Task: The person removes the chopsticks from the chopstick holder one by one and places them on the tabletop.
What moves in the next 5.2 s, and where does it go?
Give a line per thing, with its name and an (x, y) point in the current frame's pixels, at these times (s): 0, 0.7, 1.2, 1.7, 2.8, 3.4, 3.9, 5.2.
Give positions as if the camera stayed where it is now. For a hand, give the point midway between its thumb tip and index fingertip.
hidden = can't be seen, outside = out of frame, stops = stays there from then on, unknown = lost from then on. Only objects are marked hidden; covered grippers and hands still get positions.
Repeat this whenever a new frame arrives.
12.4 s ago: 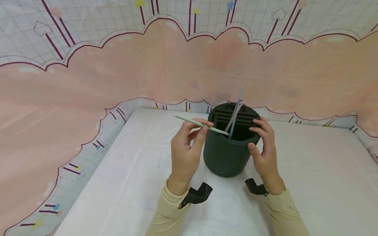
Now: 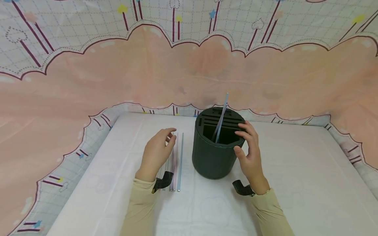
purple chopstick: (218, 125) (218, 125) (222, 125) (225, 137) (198, 136) (164, 132) (148, 135) (149, 145)
left hand: (172, 134) (203, 132) (220, 129) (222, 138) (197, 136) (161, 128) (145, 130) (146, 134)

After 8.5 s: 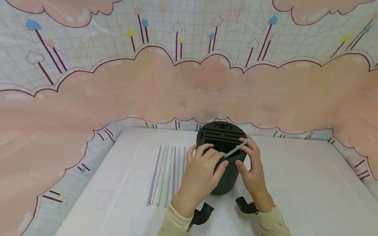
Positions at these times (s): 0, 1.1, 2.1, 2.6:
light blue chopstick: (235, 149) (206, 142) (153, 136) (163, 142)
left hand: (222, 159) (209, 147) (162, 139) (162, 140)

